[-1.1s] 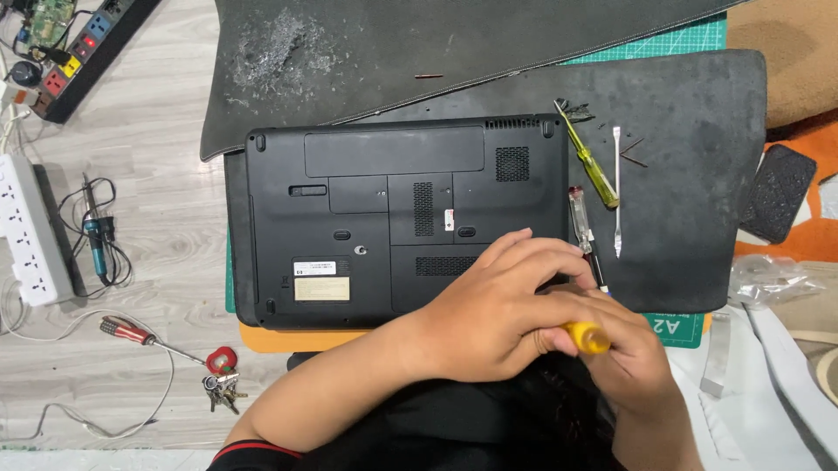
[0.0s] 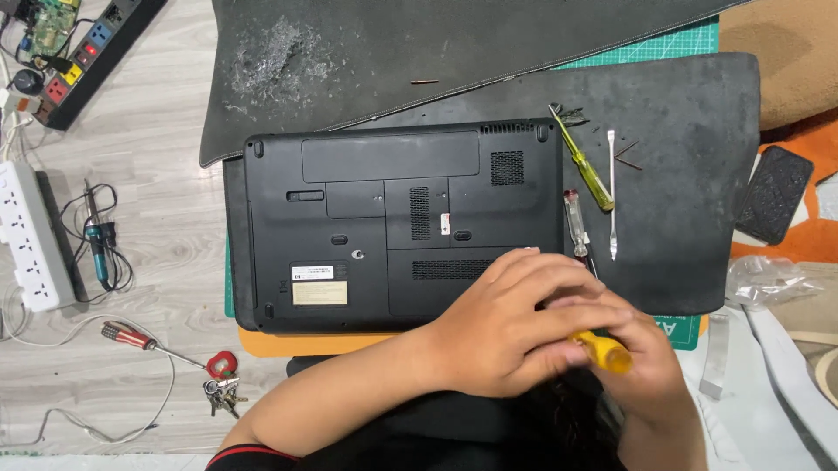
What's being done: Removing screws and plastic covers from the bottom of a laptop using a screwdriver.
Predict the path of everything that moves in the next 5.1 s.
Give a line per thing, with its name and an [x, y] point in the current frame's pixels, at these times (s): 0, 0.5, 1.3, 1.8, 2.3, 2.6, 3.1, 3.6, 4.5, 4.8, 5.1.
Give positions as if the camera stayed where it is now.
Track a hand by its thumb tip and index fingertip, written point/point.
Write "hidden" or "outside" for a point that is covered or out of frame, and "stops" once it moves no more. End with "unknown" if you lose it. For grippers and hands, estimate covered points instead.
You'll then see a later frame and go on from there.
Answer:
yellow-handled screwdriver: [597, 348] [590, 332] [587, 342] [597, 351] [600, 336] [586, 336] [583, 326] [593, 336] [587, 342] [599, 340] [602, 338]
left hand: [585, 352]/[616, 315] [591, 345]/[604, 300] [578, 345]/[605, 329] [588, 356]/[613, 342] [577, 343]/[603, 339] [600, 374]/[591, 330] [574, 349]/[600, 332] [577, 345]/[585, 313] [587, 362]/[603, 322] [595, 377]/[603, 330] [580, 334]/[611, 327]
right hand: [573, 344]/[559, 309] [578, 341]/[568, 316] [565, 345]/[547, 316] [561, 354]/[543, 316] [560, 344]/[557, 318] [558, 326]/[594, 333] [559, 328]/[569, 286] [566, 341]/[588, 322] [570, 344]/[570, 320] [564, 340]/[608, 331] [572, 345]/[556, 310]

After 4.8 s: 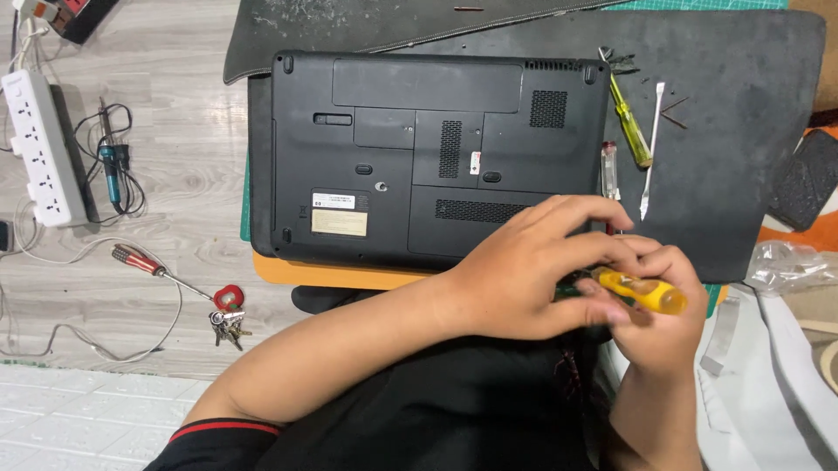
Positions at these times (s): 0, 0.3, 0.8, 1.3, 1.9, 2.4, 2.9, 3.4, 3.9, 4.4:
yellow-handled screwdriver: [625, 287] [628, 285] [617, 270] [617, 277] [627, 279] [602, 261] [619, 278] [641, 280] stops
left hand: [621, 315]/[635, 271] [608, 276]/[642, 271] [602, 271]/[629, 269] [607, 285]/[629, 275] [625, 315]/[643, 273] [613, 281]/[621, 245] [603, 272]/[625, 264] [484, 277]/[507, 214] [453, 255]/[458, 209] [449, 234]/[451, 217]
right hand: [584, 290]/[632, 283] [595, 291]/[580, 260] [592, 272]/[579, 261] [588, 289]/[582, 252] [578, 285]/[572, 262] [587, 283]/[608, 263] [588, 281]/[578, 246] [582, 262]/[628, 266] [593, 238]/[617, 256] [584, 243]/[614, 263]

